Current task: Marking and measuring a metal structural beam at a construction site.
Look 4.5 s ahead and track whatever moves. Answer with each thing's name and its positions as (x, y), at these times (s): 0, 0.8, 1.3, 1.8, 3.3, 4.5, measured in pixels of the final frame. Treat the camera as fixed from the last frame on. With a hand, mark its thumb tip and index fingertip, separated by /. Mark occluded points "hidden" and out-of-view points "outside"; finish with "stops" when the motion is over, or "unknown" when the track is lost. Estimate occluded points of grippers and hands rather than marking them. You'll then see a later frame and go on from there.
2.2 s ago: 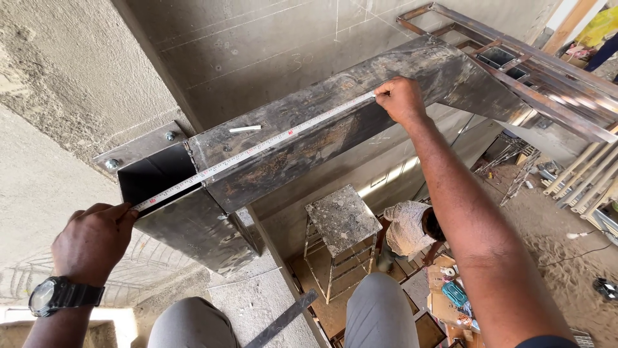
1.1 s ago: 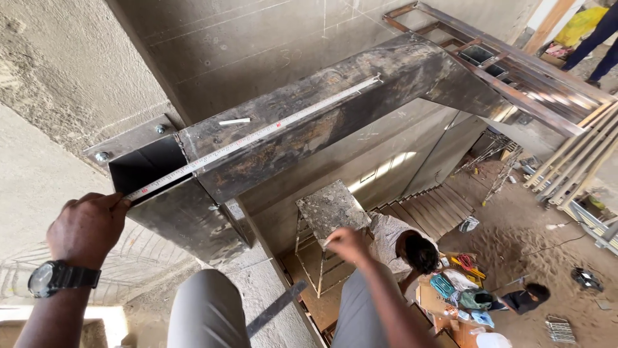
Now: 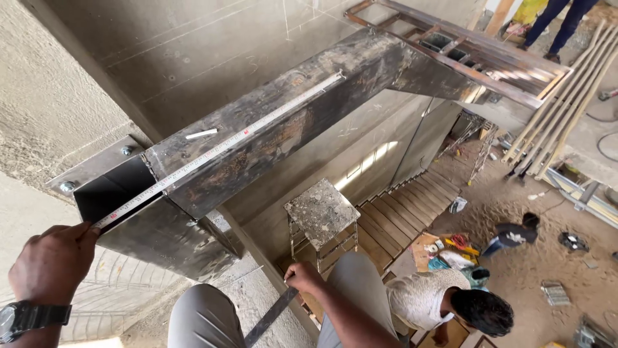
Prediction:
tape measure with white blade: (220, 149) (226, 143) (231, 139) (232, 140) (232, 140) (226, 146)
small white chalk piece: (287, 280) (290, 286) (296, 283) (295, 283) (295, 287) (290, 293)
right hand: (287, 281)/(287, 279) (292, 286)/(289, 283) (298, 283)/(297, 281) (296, 285)/(297, 282) (296, 288)/(297, 285) (292, 293)/(292, 292)

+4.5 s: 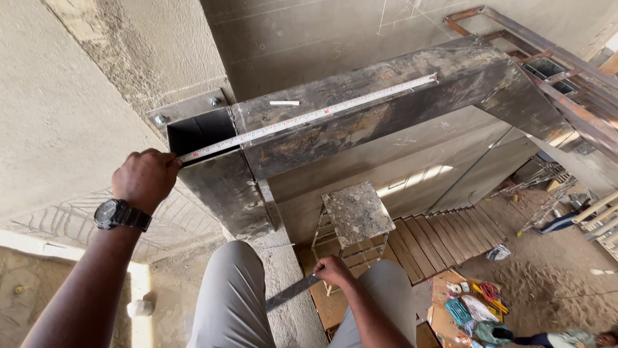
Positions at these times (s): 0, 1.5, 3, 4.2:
small white chalk piece: (315, 274) (321, 272) (442, 121) (442, 117)
left hand: (179, 163)/(176, 164) (179, 165)/(176, 170) (192, 169)/(188, 169) (195, 168)/(190, 167)
right hand: (316, 275)/(316, 273) (322, 275)/(322, 273) (451, 124)/(445, 122) (452, 120)/(444, 120)

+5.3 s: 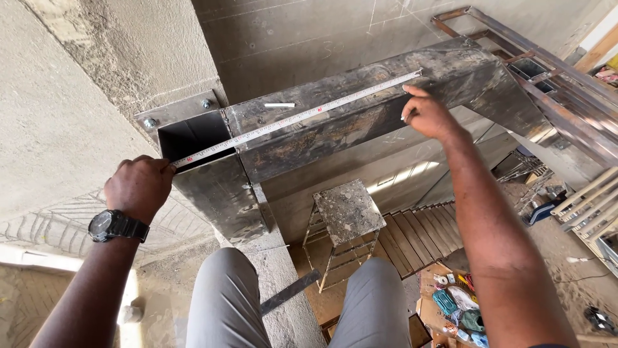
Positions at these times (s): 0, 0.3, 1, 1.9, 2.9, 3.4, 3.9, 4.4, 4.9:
tape measure with white blade: (295, 118) (296, 118) (299, 113) (290, 113) (300, 123) (312, 129) (305, 121) (298, 127) (302, 122)
small white chalk piece: (404, 117) (391, 145) (324, 254) (324, 255) (325, 247) (348, 181) (382, 83) (382, 91) (385, 83)
right hand: (407, 118)/(407, 118) (395, 151)/(391, 146) (323, 253)/(325, 251) (322, 256)/(324, 253) (327, 251)/(323, 248) (342, 139)/(359, 113) (355, 100)/(354, 100) (358, 104)/(353, 101) (364, 101)/(355, 97)

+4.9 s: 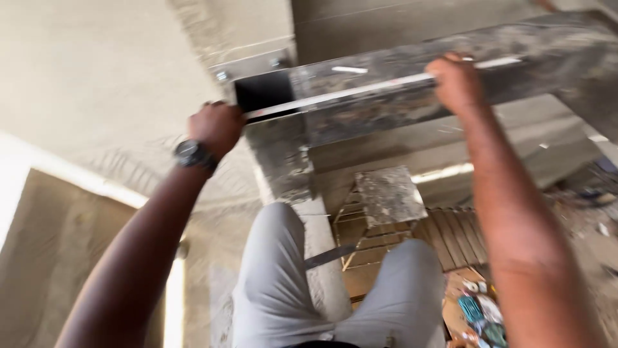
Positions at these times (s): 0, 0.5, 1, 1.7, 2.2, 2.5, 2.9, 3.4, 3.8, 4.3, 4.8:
tape measure with white blade: (372, 88) (378, 84) (383, 84) (367, 97) (368, 98) (366, 97) (361, 93) (350, 93) (353, 93) (437, 71) (434, 75)
small white chalk piece: (467, 59) (477, 53) (505, 76) (523, 76) (514, 73) (515, 73) (494, 169) (370, 242) (361, 242) stops
left hand: (244, 117)/(238, 122) (246, 118)/(242, 121) (248, 118)/(243, 123) (244, 121)/(237, 128) (242, 124)/(236, 128) (241, 125)/(234, 128) (240, 120)/(233, 124) (229, 124)/(221, 124) (232, 114)/(224, 114) (373, 81)/(363, 80) (374, 84)/(369, 79)
right hand: (439, 76)/(430, 70) (433, 71)/(436, 61) (508, 84)/(507, 75) (525, 76)/(524, 70) (517, 76)/(518, 70) (520, 74)/(519, 68) (497, 165)/(493, 165) (369, 243)/(371, 241) (362, 245)/(361, 241) (358, 242)/(357, 239) (363, 243)/(363, 240)

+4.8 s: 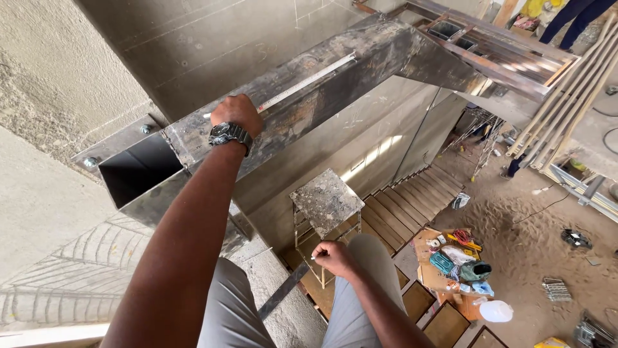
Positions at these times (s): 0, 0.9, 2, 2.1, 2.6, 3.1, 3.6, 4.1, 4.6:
tape measure with white blade: (299, 86) (298, 86) (296, 87) (301, 85) (301, 83) (318, 72) (320, 71) stops
small white chalk piece: (314, 257) (335, 142) (350, 81) (363, 96) (320, 237) (309, 254) (308, 251) (310, 252) (313, 251)
left hand: (250, 114)/(245, 111) (249, 113)/(247, 111) (254, 116)/(251, 114) (254, 114)/(252, 113) (250, 110)/(249, 110) (271, 97)/(266, 96) (279, 93)/(270, 94) (274, 96)/(269, 96) (277, 98)/(274, 97)
right hand: (316, 259)/(314, 256) (339, 147)/(339, 146) (349, 67)/(356, 71) (366, 95)/(367, 92) (324, 241)/(323, 238) (311, 256)/(310, 254) (311, 253)/(310, 251) (313, 253)/(312, 251) (316, 253)/(313, 249)

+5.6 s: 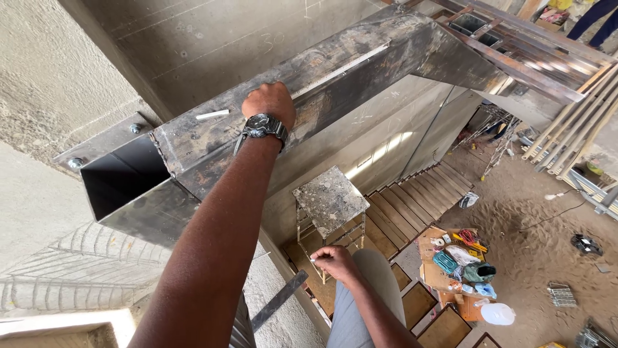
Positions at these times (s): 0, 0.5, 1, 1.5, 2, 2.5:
tape measure with white blade: (333, 74) (332, 78) (333, 73) (335, 72) (329, 76) (304, 93)
small white chalk piece: (314, 260) (371, 113) (393, 50) (393, 49) (372, 172) hidden
left hand: (281, 101)/(278, 99) (285, 103)/(281, 103) (283, 101)/(282, 101) (287, 105)/(283, 104) (285, 102)/(283, 102) (297, 103)/(267, 77)
right hand: (316, 261)/(314, 257) (377, 119)/(373, 113) (397, 52)/(396, 45) (395, 50)/(393, 46) (374, 173)/(373, 170) (306, 319)/(308, 319)

